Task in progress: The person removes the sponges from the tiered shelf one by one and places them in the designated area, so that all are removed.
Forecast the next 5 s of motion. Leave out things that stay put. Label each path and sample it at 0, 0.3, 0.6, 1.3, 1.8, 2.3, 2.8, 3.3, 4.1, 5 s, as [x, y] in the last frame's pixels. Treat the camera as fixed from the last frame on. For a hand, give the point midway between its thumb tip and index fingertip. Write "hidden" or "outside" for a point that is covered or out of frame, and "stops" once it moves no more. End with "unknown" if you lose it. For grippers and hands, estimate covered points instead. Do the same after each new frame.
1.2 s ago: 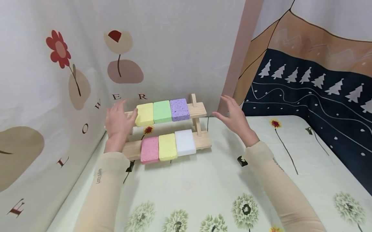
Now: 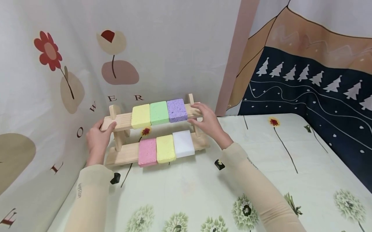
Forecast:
purple sponge: [177, 110] [177, 110] [177, 110] [177, 110] [176, 110] [176, 110] [180, 108] [187, 105] [200, 102] [219, 106]
right hand: [184, 113] [181, 114] [178, 113] [177, 113] [177, 113] [178, 113] [184, 111] [191, 109] [206, 107] [225, 111]

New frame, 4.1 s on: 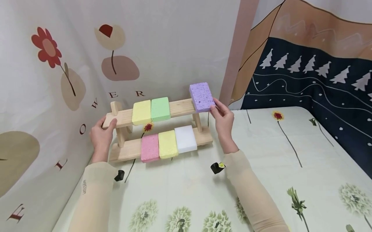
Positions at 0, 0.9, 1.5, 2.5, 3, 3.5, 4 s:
purple sponge: [202, 97] [221, 101] [226, 108] [227, 120] stops
right hand: [208, 102] [228, 106] [231, 114] [231, 122] stops

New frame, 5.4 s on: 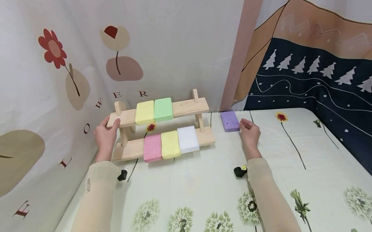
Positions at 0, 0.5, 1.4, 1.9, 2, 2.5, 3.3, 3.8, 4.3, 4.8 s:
right hand: [237, 121] [235, 118] [217, 111] [204, 110] [202, 110] [192, 111] [176, 113] [170, 113] [168, 111] [166, 111]

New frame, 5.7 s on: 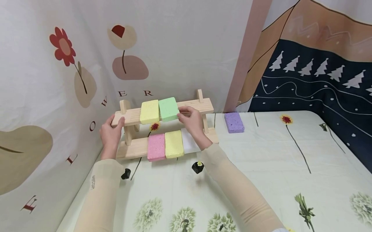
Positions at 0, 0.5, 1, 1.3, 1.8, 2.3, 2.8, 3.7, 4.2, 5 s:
green sponge: [169, 109] [171, 109] [174, 109] [175, 108] [179, 106] [183, 103] [188, 100] [203, 95] [214, 94] [228, 97]
right hand: [173, 111] [175, 112] [179, 111] [181, 110] [185, 108] [189, 106] [195, 103] [211, 99] [221, 99] [235, 102]

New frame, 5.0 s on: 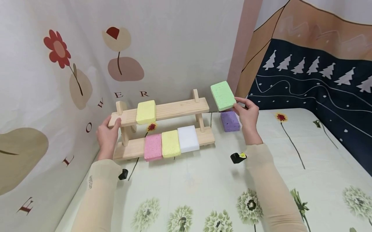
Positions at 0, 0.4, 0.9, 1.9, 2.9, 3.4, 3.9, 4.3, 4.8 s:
green sponge: [223, 96] [231, 97] [235, 100] [244, 106] [246, 111] [246, 116] [245, 118] stops
right hand: [229, 101] [237, 103] [244, 107] [253, 114] [254, 118] [253, 122] stops

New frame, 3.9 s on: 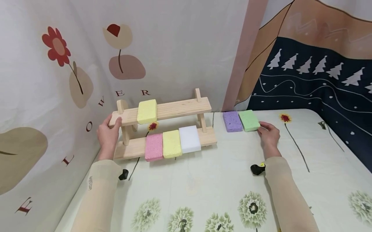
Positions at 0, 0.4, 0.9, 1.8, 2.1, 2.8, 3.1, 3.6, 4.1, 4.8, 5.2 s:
right hand: [255, 125] [254, 126] [255, 126] [258, 124] [257, 122] [243, 116] [233, 114] [213, 112] [189, 110] [166, 109] [158, 109]

